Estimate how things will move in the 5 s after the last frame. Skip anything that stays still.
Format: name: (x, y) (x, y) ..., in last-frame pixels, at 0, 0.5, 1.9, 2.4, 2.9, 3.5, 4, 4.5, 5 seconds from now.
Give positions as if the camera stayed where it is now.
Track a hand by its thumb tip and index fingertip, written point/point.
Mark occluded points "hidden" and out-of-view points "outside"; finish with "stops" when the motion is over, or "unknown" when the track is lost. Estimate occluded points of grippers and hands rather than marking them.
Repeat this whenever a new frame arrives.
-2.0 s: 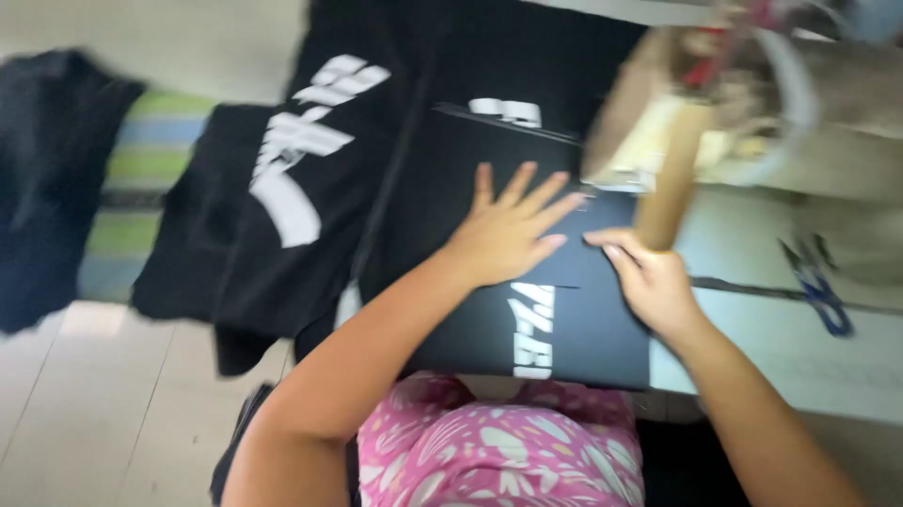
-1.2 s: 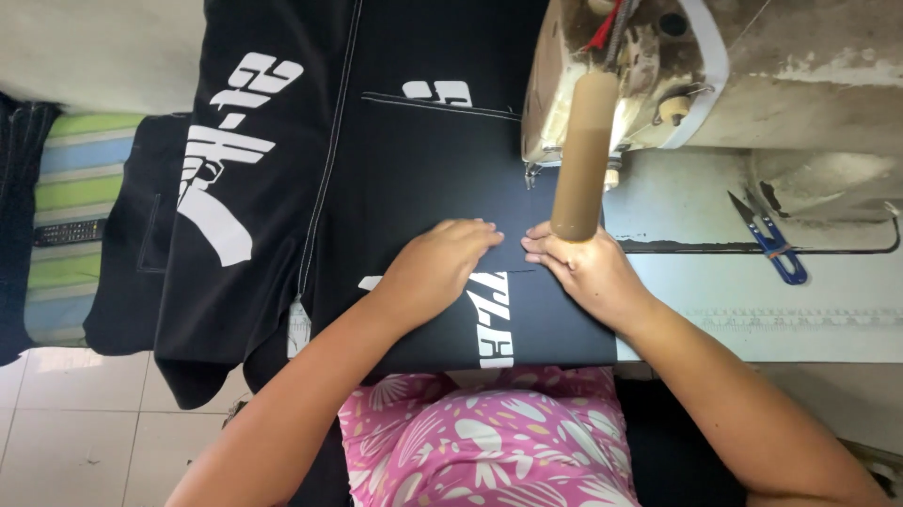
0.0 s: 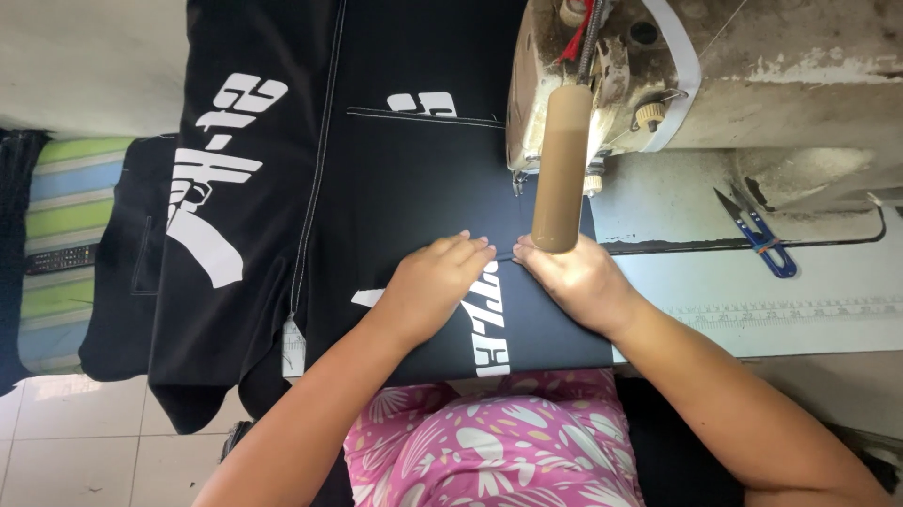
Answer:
black garment with white lettering: (372, 197) (370, 202) (371, 185) (371, 178) (383, 181) (429, 299) (450, 332) (434, 324) (430, 324)
left hand: (475, 269)/(485, 257) (483, 285)/(513, 257) (480, 227)/(502, 200) (481, 221)/(502, 191) (482, 235)/(507, 191) (529, 278)/(518, 219) (367, 259)/(356, 213) (370, 248)/(388, 212) (376, 240)/(397, 208)
right hand: (528, 259)/(519, 252) (674, 251)/(676, 212) unknown

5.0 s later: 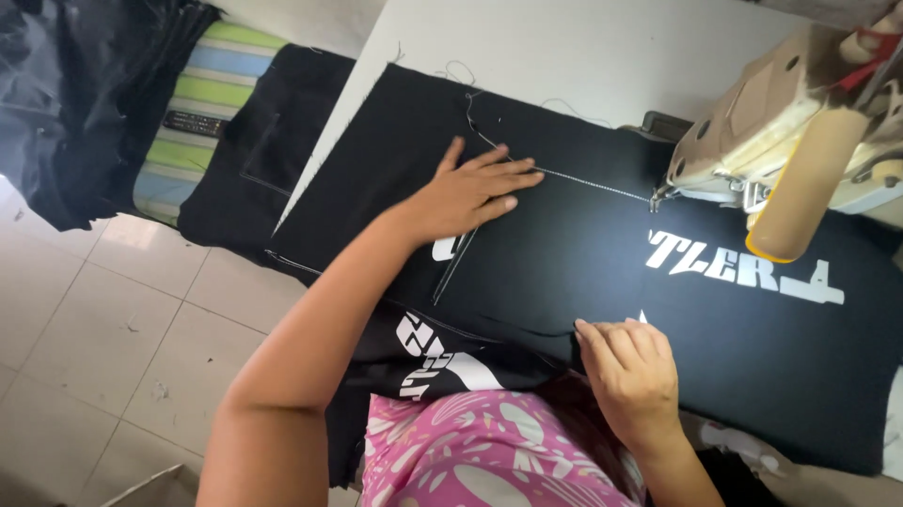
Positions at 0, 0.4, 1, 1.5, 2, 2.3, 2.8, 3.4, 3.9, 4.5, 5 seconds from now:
black garment with white lettering: (529, 289) (533, 291) (550, 297) (552, 297) (545, 292) (550, 276) (556, 254) (549, 254) (542, 256) (548, 248) (553, 256)
left hand: (510, 195)/(538, 174) (511, 206)/(540, 178) (621, 253)/(641, 217) (623, 278)/(647, 240) (554, 230)/(572, 183) (562, 212)/(580, 165) (571, 189)/(586, 146) (568, 182)/(585, 141) (525, 166)/(569, 136) (623, 252)/(641, 216) (488, 123)/(511, 100)
right hand: (582, 332)/(580, 324) (611, 328)/(601, 322) (628, 292)/(638, 273) (661, 334)/(625, 305) (684, 343)/(626, 304) (687, 329)/(634, 283) (639, 309)/(622, 297) (684, 332)/(692, 300) (637, 287)/(662, 277) (626, 288)/(631, 279) (629, 312)/(624, 286)

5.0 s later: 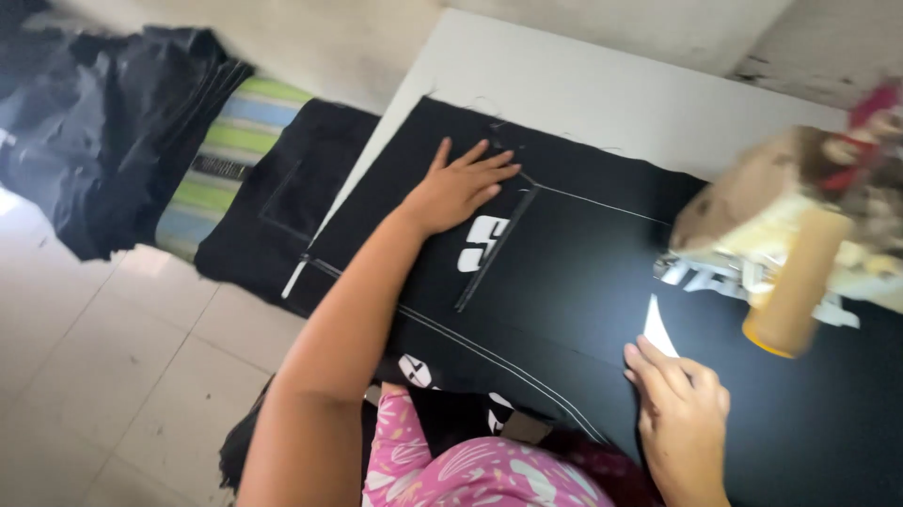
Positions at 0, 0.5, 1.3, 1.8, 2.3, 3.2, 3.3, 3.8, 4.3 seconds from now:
left hand: (496, 186)/(518, 165) (517, 230)/(536, 183) (617, 356)/(655, 331) (602, 346)/(613, 343) (608, 366)/(611, 342) (606, 349)/(609, 341) (599, 350)/(608, 343) (594, 372)/(632, 348) (600, 360)/(635, 331)
right hand: (634, 377)/(628, 351) (639, 368)/(632, 354) (672, 360)/(649, 342) (632, 360)/(632, 353) (630, 367)/(633, 353) (637, 357)/(633, 347) (636, 369)/(632, 353) (682, 420)/(642, 362) (691, 386)/(646, 342)

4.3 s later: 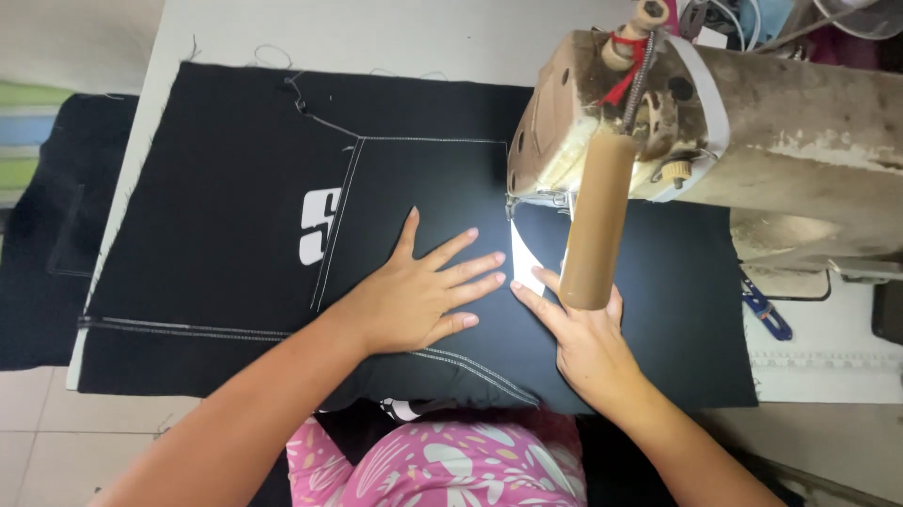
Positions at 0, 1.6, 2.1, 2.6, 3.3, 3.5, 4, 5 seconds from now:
black garment with white lettering: (416, 275) (405, 207) (409, 205) (462, 265) (496, 297) (499, 301) (492, 301) (487, 302)
left hand: (474, 322)/(502, 280) (466, 227)/(496, 198) (470, 232)/(499, 201) (494, 254)/(492, 207) (485, 282)/(503, 236) (495, 288)/(507, 238) (494, 282)/(505, 235) (511, 312)/(515, 241)

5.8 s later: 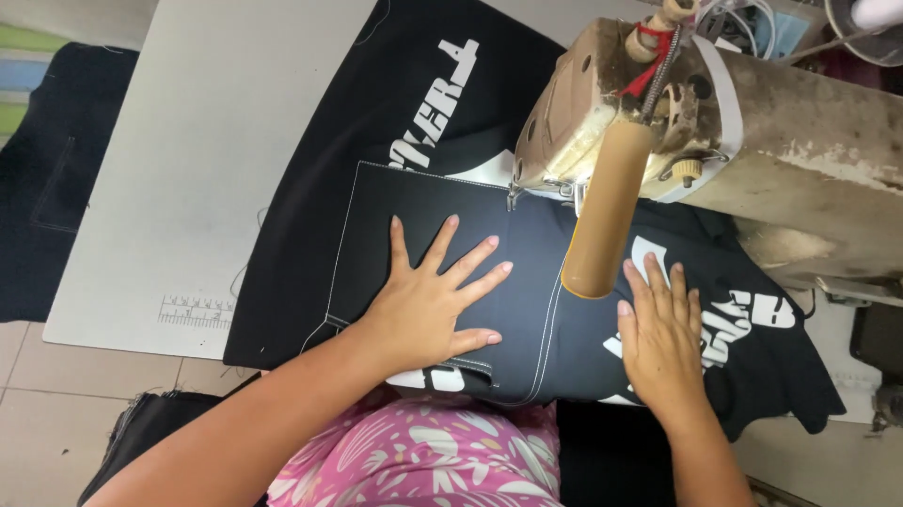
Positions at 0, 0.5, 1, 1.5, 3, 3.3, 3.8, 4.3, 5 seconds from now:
black garment with white lettering: (480, 282) (493, 269) (487, 253) (493, 252) (494, 256) (491, 231) (495, 210) stops
left hand: (500, 339)/(511, 267) (503, 312)/(513, 242) (251, 151)/(241, 104) (301, 122)/(295, 66) (499, 330)/(509, 272) (502, 305)/(512, 250) (499, 273)/(510, 219) (347, 195)/(355, 151) (442, 267)/(488, 267)
right hand: (624, 309)/(628, 267) (588, 300)/(587, 274) (489, 341)/(490, 335) (489, 342)/(492, 334) (606, 324)/(606, 280) (606, 305)/(608, 258) (537, 303)/(526, 278) (531, 305)/(503, 273) (522, 316)/(509, 275)

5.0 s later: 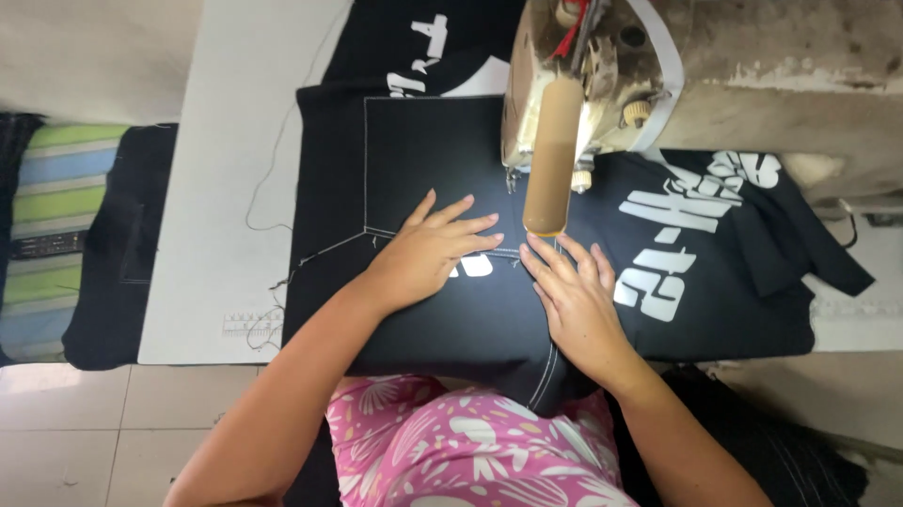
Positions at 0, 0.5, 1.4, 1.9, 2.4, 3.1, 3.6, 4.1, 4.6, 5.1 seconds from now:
black garment with white lettering: (494, 190) (498, 186) (519, 214) (504, 213) (505, 196) (493, 182) (489, 176) (491, 180) (501, 204) (502, 198)
large metal scissors: hidden hidden outside outside (815, 291) (505, 233) (507, 230) (524, 243) outside hidden
left hand: (455, 254)/(498, 246) (466, 263)/(507, 256) (517, 262)/(519, 254) (508, 257)/(508, 257) (502, 207)/(510, 199) (495, 203)/(493, 190) (497, 198)/(505, 188) (500, 213)/(512, 199) (510, 258)/(514, 254) (497, 282)/(518, 263)
right hand: (538, 287)/(519, 251) (541, 290)/(518, 253) (644, 295)/(624, 268) outside (740, 431)/(795, 442) (498, 312)/(554, 318) (498, 311)/(552, 319) (526, 323)/(563, 327) outside (688, 275)/(662, 237)

